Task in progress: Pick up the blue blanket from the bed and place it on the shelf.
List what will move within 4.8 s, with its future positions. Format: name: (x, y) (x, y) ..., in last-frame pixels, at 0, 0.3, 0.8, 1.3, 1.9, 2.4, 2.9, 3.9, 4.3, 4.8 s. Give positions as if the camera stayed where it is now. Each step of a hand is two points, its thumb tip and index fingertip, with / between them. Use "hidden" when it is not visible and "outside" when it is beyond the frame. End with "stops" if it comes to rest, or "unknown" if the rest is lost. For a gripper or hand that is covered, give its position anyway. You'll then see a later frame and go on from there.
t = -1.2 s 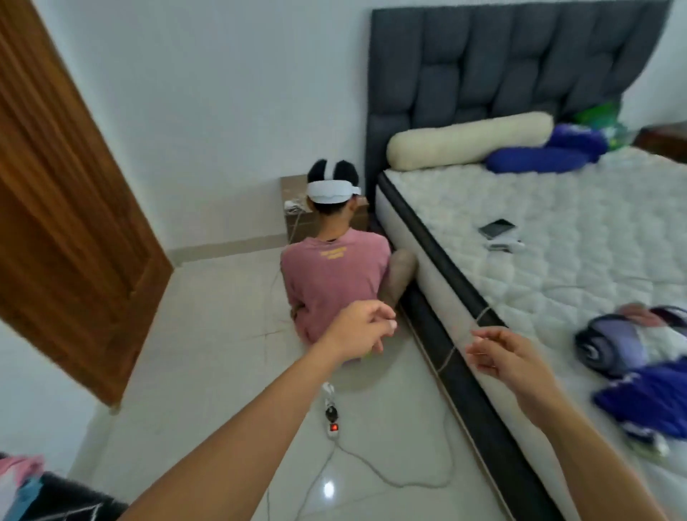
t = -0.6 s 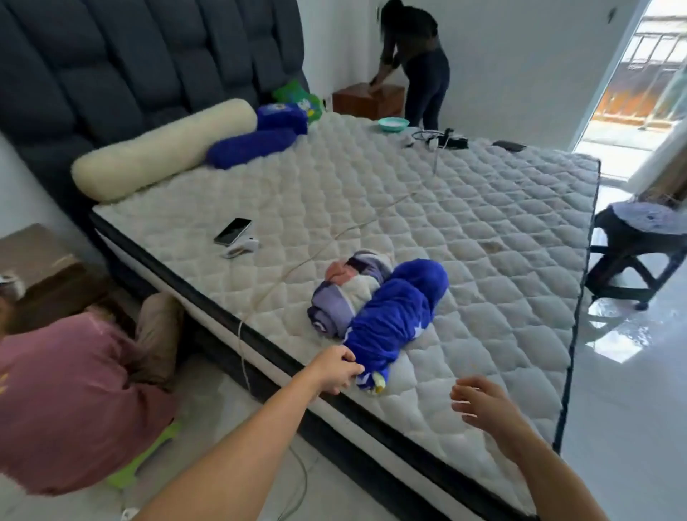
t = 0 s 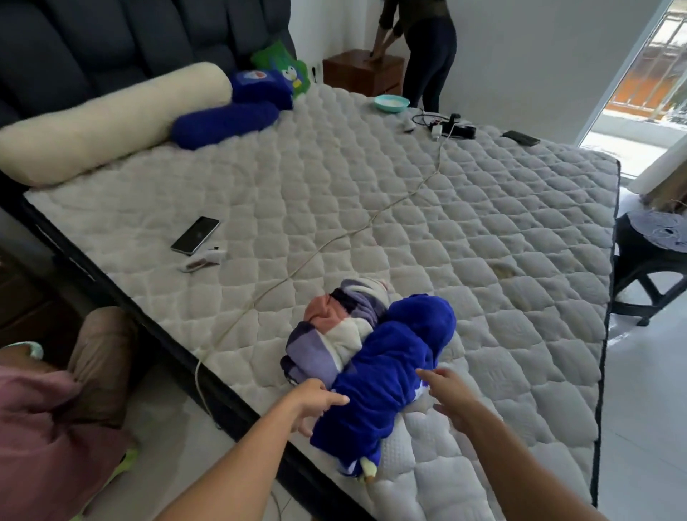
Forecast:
rolled blue blanket: (383, 376) (384, 383) (391, 387) (382, 402) outside hidden hidden hidden hidden hidden
left hand: (348, 399)/(332, 396) (358, 404)/(335, 399) (360, 412)/(350, 400) (339, 452)/(340, 432) outside unknown
right hand: (416, 370)/(422, 380) (393, 349)/(411, 359) (386, 358)/(415, 373) (391, 398)/(397, 379) outside unknown

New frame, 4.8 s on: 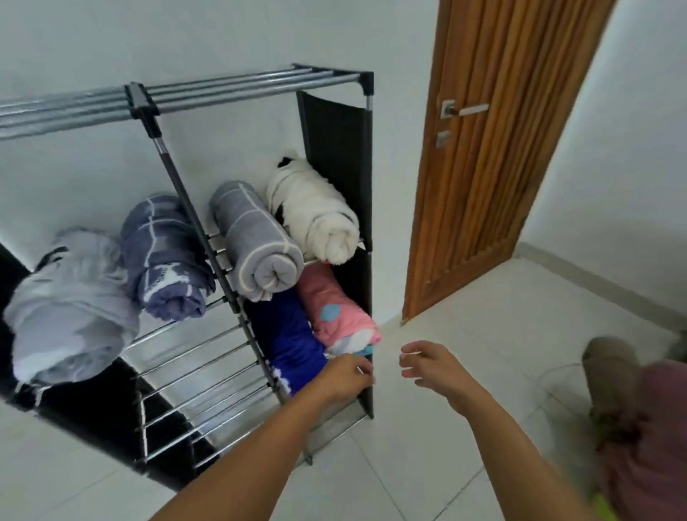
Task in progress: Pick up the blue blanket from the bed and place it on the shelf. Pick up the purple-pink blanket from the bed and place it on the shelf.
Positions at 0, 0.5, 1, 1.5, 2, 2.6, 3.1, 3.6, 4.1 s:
rolled purple-pink patchwork blanket: hidden hidden hidden hidden hidden hidden hidden outside (234, 451)
left hand: (373, 380)/(373, 375) outside unknown
right hand: (403, 358)/(399, 353) outside unknown

